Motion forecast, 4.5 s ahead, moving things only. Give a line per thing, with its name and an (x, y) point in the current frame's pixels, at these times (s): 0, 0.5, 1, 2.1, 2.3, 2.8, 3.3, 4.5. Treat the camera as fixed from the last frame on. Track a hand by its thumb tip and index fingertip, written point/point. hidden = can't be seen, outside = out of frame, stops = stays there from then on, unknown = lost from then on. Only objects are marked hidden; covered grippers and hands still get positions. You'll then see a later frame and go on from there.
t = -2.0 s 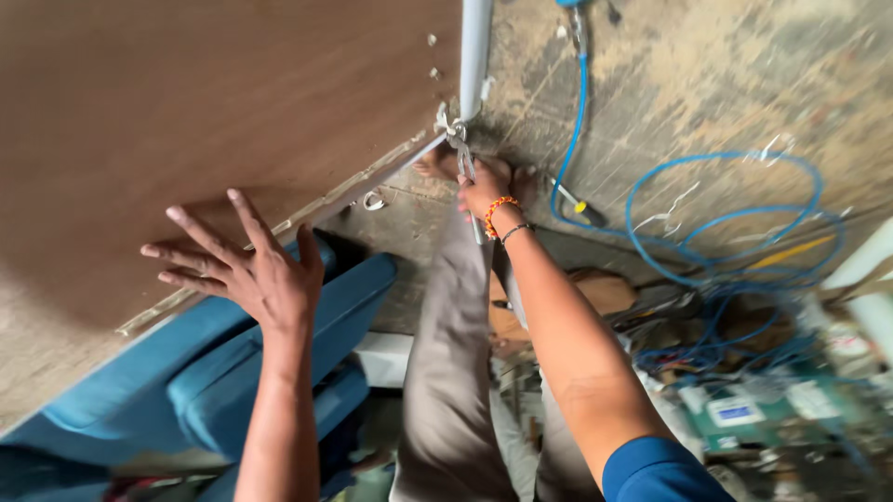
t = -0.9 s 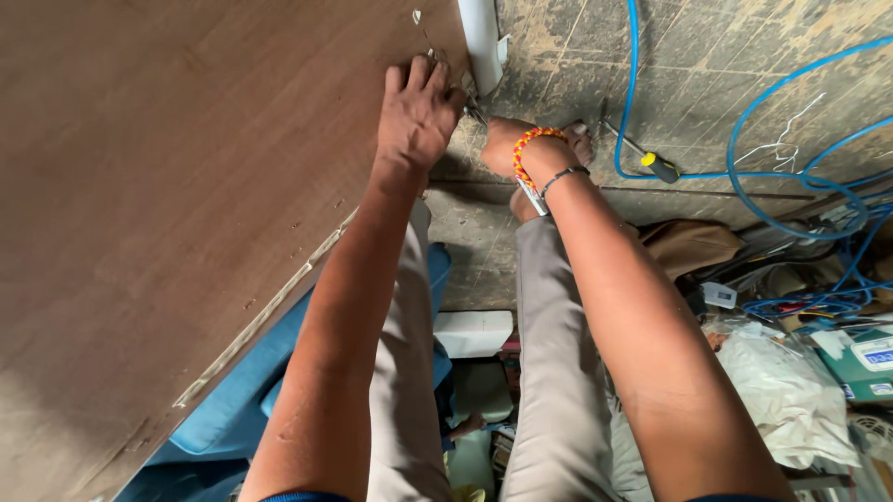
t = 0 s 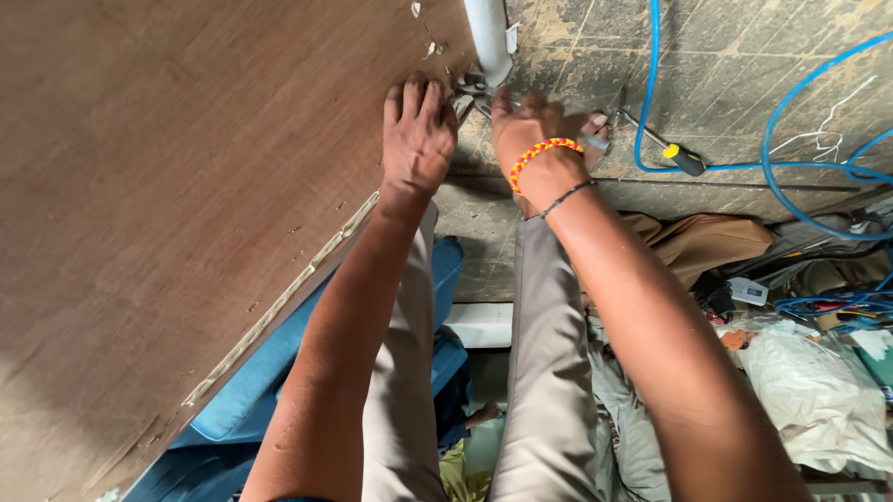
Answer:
metal pincers: (491, 100) (486, 100) (561, 152) (491, 158) (468, 153) (516, 141) (490, 128) (478, 170)
left hand: (447, 118)/(438, 105) (452, 120)/(446, 102) (447, 125)/(449, 111) (462, 136)/(464, 122) (460, 138)/(461, 126) (450, 124)/(450, 101) (453, 102)/(451, 95) (456, 115)/(460, 100)
right hand: (519, 140)/(508, 87) (519, 134)/(507, 95) (546, 158)/(559, 131) (478, 166)/(479, 148) (453, 188)/(450, 156) (523, 170)/(522, 141) (503, 148)/(493, 132) (477, 175)/(469, 155)

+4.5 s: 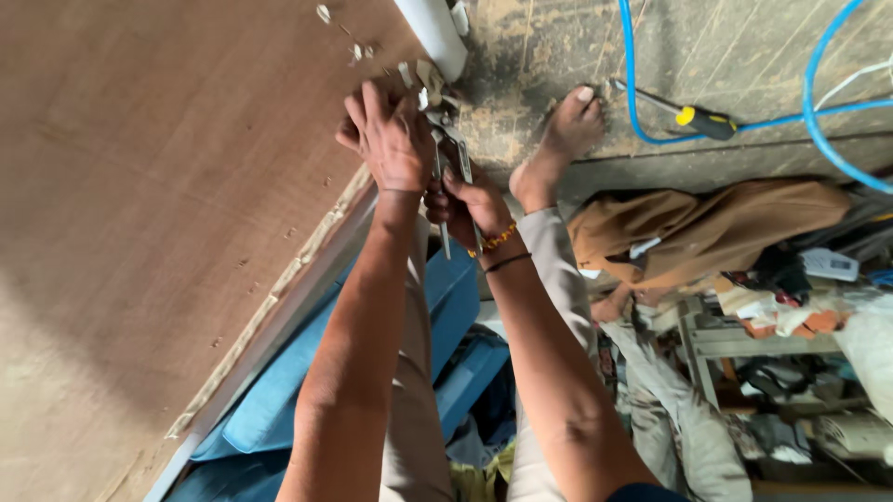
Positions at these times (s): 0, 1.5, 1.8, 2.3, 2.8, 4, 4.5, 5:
metal pincers: (453, 170) (447, 168) (438, 173) (444, 162) (451, 154) (454, 160) (478, 126) (466, 124)
crumpled cream fabric scrap: (431, 86) (431, 86) (431, 86) (431, 86) (431, 86) (431, 86) (410, 105) (413, 113)
left hand: (417, 116)/(419, 98) (412, 115)/(422, 77) (417, 109)/(417, 93) (408, 150)/(415, 105) (398, 134)/(403, 112) (407, 157)/(416, 137) (420, 159)/(426, 139) (425, 158)/(429, 138)
right hand: (452, 176)/(443, 155) (442, 173)/(434, 149) (438, 188)/(438, 154) (448, 184)/(446, 144) (460, 181)/(455, 148) (456, 183)/(453, 157) (473, 125)/(486, 130) (471, 142)/(467, 121)

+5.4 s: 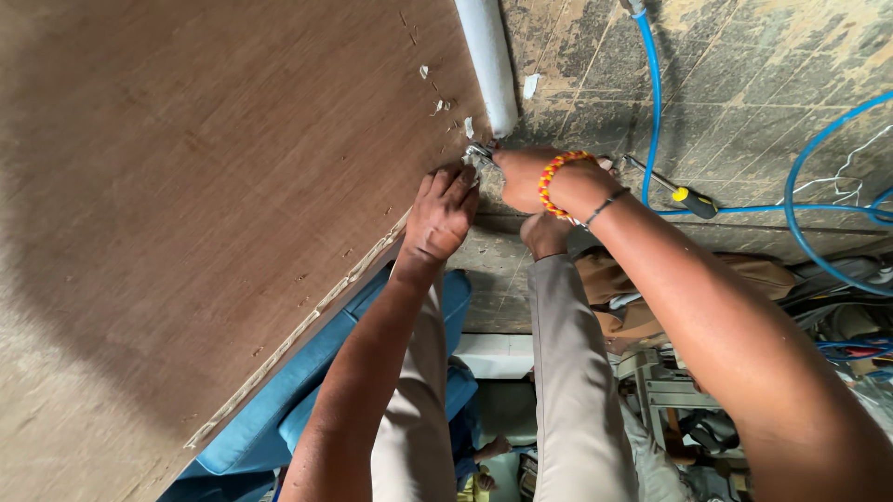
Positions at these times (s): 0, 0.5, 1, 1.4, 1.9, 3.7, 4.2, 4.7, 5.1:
metal pincers: (488, 159) (508, 180) (464, 226) (487, 195) (470, 161) (603, 265) (620, 262) (635, 263) (611, 237)
crumpled cream fabric scrap: (472, 162) (471, 168) (471, 168) (471, 168) (465, 161) (560, 190) hidden hidden hidden
left hand: (471, 199)/(475, 185) (467, 195)/(477, 175) (448, 201)/(464, 179) (447, 206)/(461, 190) (454, 201)/(465, 187) (534, 182)/(535, 162) unknown
right hand: (513, 192)/(506, 171) (511, 198)/(499, 176) (457, 237)/(460, 216) (491, 212)/(485, 174) (518, 189)/(488, 161) (594, 284)/(603, 252) (608, 278)/(616, 250) (617, 268)/(640, 231) (602, 249)/(611, 217)

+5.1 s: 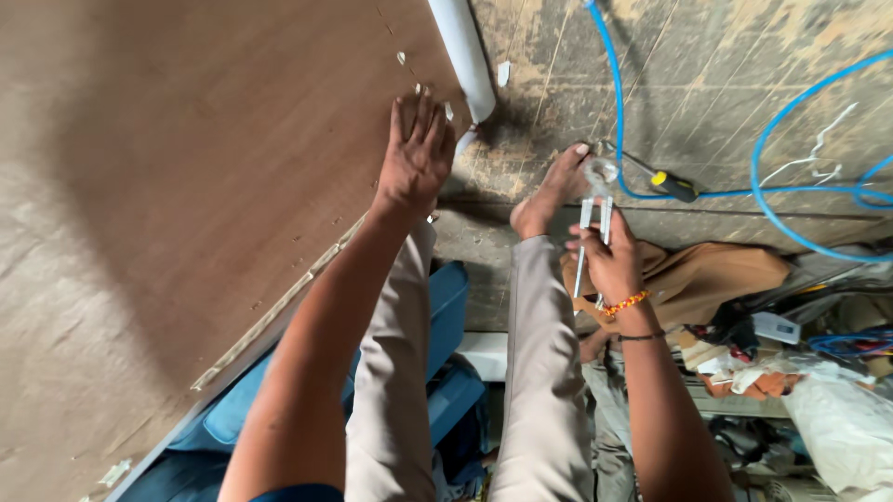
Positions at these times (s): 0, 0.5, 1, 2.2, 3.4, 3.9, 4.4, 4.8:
metal pincers: (594, 220) (556, 234) (551, 238) (491, 195) hidden hidden hidden hidden
screwdriver with yellow and black handle: (659, 179) (659, 179) (659, 179) (659, 179) (700, 220) (454, 258) (439, 234) (424, 238)
left hand: (438, 155)/(446, 116) (465, 99)/(465, 94) unknown
right hand: (586, 232)/(594, 202) (549, 249)/(550, 229) (545, 254)/(549, 230) (495, 210)/(497, 178) (682, 236)/(699, 224) (449, 263)/(460, 253) (434, 242)/(449, 227) (413, 240)/(425, 228)

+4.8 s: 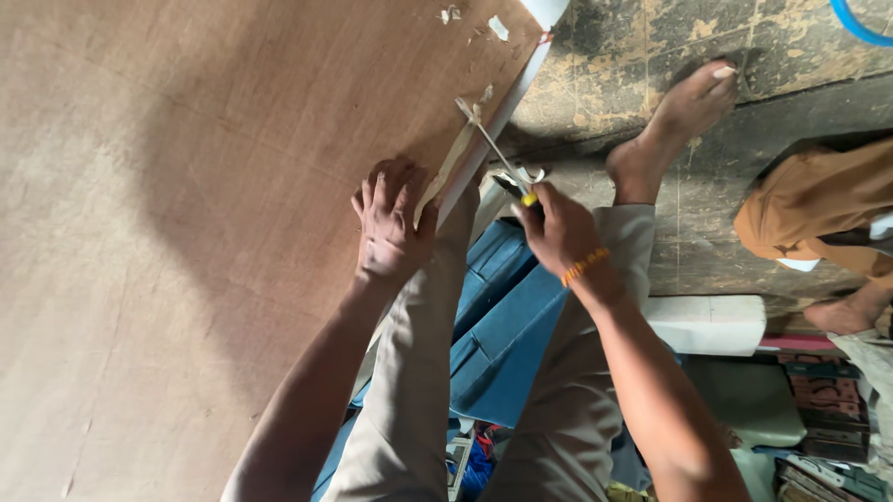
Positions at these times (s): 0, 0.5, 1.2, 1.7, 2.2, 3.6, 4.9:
screwdriver with yellow and black handle: (527, 198) (571, 223) (544, 198) (527, 224) (517, 184) (521, 251) (506, 219)
left hand: (435, 206)/(428, 171) (477, 134)/(477, 98) (475, 112)/(475, 118) (468, 107)/(473, 106) (460, 110)/(469, 111) (444, 116)/(446, 117) (416, 128)/(420, 130)
right hand: (510, 203)/(524, 185) (560, 230)/(578, 203) (545, 210)/(549, 184) (524, 238)/(538, 210) (516, 193)/(523, 165) (517, 260)/(533, 240) (508, 240)/(529, 239)

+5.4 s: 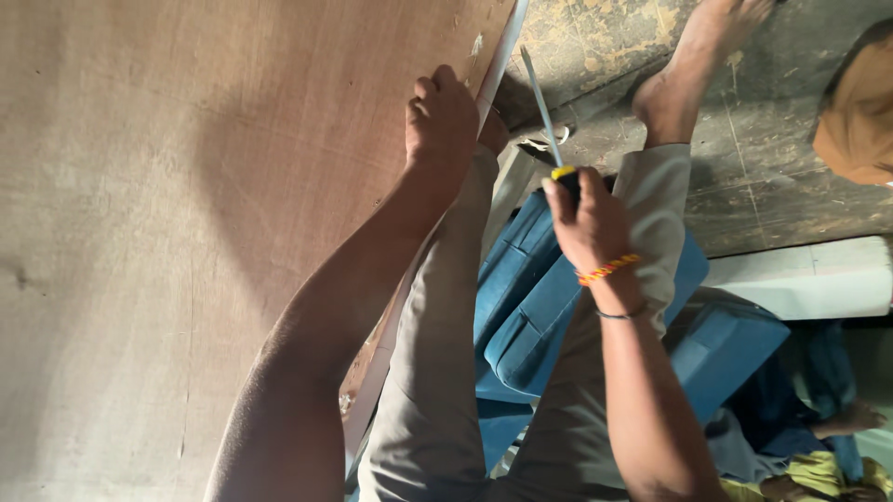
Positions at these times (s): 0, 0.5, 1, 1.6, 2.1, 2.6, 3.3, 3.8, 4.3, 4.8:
screwdriver with yellow and black handle: (562, 170) (489, 57) (473, 57) (522, 197) (546, 218) (506, 197) (538, 183) (490, 111) (464, 89) (523, 237)
left hand: (453, 110)/(443, 98) (447, 143)/(438, 141) (451, 156)/(433, 142) (399, 199)/(385, 187) (433, 231)/(415, 204) (435, 232)/(414, 206) (462, 179)/(433, 170) (436, 190)/(432, 181) (418, 295)/(417, 288) (373, 270)/(391, 260)
right hand: (545, 178)/(568, 177) (461, 73)/(493, 68) (443, 86)/(481, 71) (513, 207)/(528, 191) (547, 230)/(553, 205) (500, 210)/(509, 192) (520, 196)/(542, 188) (457, 136)/(486, 130) (435, 114)/(465, 92) (512, 245)/(531, 237)

